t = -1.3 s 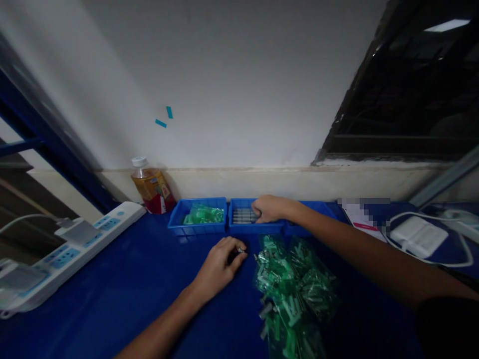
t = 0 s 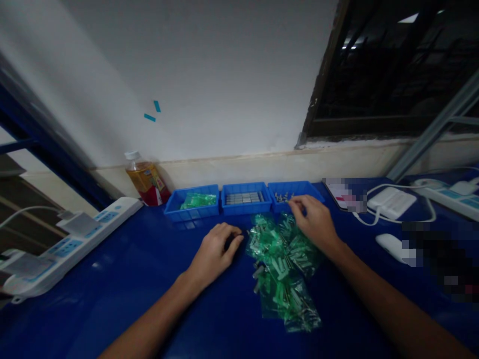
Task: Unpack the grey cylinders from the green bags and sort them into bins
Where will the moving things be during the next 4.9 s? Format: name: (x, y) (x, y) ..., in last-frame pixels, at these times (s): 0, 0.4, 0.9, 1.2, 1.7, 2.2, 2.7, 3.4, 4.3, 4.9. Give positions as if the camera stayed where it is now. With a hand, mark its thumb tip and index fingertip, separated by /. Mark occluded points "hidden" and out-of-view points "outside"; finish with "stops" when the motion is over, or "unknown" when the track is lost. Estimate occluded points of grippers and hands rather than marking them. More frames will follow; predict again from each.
small green plastic bag: (260, 226) (253, 229) (259, 228) (245, 233) (195, 193) (197, 202) (197, 202) hidden hidden hidden
small green plastic bag: hidden hidden (292, 226) (292, 226) (291, 224) (290, 222) (269, 233) (199, 199) (197, 206) (197, 206)
left hand: (243, 240)/(243, 239) (244, 239)/(240, 246) (249, 254)/(259, 253) (236, 227)/(249, 241) (194, 190)/(194, 183) (243, 218)/(243, 216) (255, 230)/(261, 240) (195, 197)/(192, 188) (255, 231)/(256, 230) (247, 225)/(254, 235)
right hand: (289, 205)/(289, 207) (287, 207)/(287, 208) (257, 241)/(257, 240) (264, 243)/(252, 241) (268, 232)/(262, 223) (283, 228)/(286, 216) (276, 229)/(274, 229) (277, 236)/(274, 223) (274, 220)/(276, 237) (273, 241)/(256, 227)

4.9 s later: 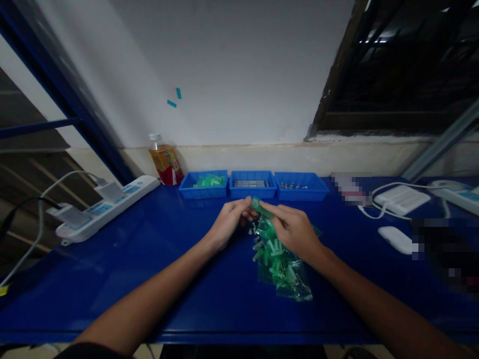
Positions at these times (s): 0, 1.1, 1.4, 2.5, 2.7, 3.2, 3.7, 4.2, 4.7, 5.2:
small green plastic bag: (259, 207) (263, 214) (260, 208) (218, 175) (220, 178) hidden hidden hidden hidden hidden
small green plastic bag: hidden hidden hidden (303, 223) (302, 214) (249, 207) (261, 218) (249, 212) (190, 178) (192, 179)
left hand: (250, 200)/(256, 212) (255, 219)/(263, 212) (268, 230)/(272, 220) (222, 180)/(220, 174) (232, 179)/(231, 173) (249, 212)/(247, 215) (257, 222)/(258, 221) (251, 215)/(253, 210) (188, 173)/(184, 167) (210, 183)/(208, 176)
right hand: (272, 217)/(258, 205) (266, 208)/(260, 213) (267, 210)/(266, 210) (301, 228)/(294, 209) (299, 215)/(293, 200) (262, 231)/(249, 222) (270, 222)/(256, 210) (264, 233)/(252, 213) (256, 235)/(251, 219) (280, 212)/(275, 202)

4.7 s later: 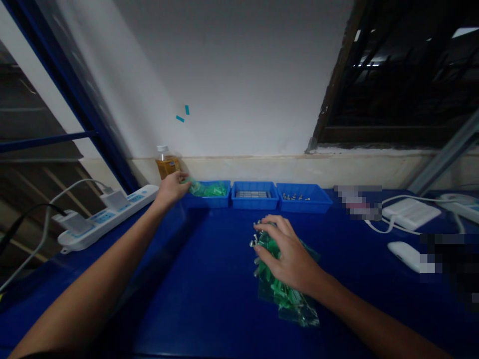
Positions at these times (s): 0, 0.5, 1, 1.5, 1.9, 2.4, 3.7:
small metal fitting: hidden hidden (254, 242) (256, 242) (257, 248) (259, 241) (292, 197)
left hand: (192, 182)/(189, 176) (214, 192)/(212, 185) (248, 244)/(252, 243) (253, 243)/(260, 247) (260, 253)/(256, 228) (258, 247)/(257, 232) (252, 247)/(263, 243)
right hand: (259, 246)/(253, 229) (283, 222)/(278, 212) (272, 235)/(267, 227) (285, 223)/(277, 216) (267, 254)/(257, 253) (266, 242)/(263, 244) (293, 198)/(296, 203)

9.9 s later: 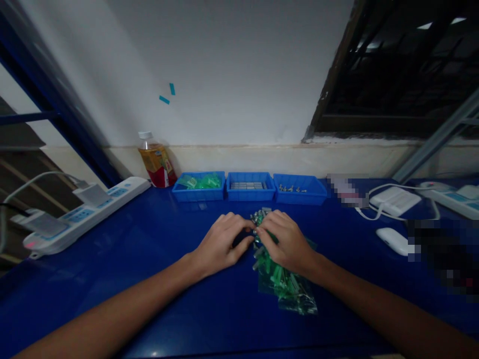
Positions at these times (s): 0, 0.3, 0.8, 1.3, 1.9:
small metal fitting: (254, 232) (255, 235) (255, 227) (296, 188) hidden
left hand: (251, 237)/(253, 231) (255, 241)/(252, 237) (253, 234)/(252, 235) (244, 232)/(257, 216) (253, 222)/(252, 220)
right hand: (260, 229)/(261, 238) (258, 230)/(262, 242) (262, 229)/(259, 228) (298, 189)/(299, 192) (269, 201)/(269, 196)

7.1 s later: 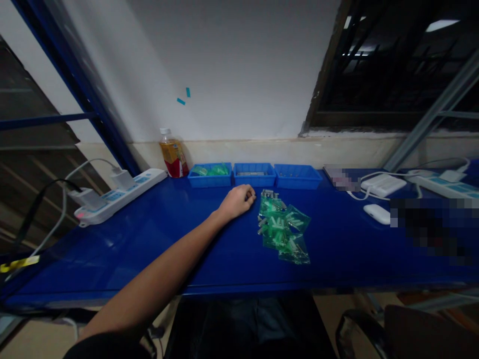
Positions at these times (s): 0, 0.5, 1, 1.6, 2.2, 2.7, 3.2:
small metal fitting: hidden (256, 186) (263, 188) (282, 172) hidden hidden hidden
left hand: (253, 198)/(254, 198) (254, 189)/(258, 185) (260, 185)/(260, 180) (256, 192)/(258, 192) (269, 191)/(258, 188) (268, 190)/(265, 187) (265, 184)/(265, 189)

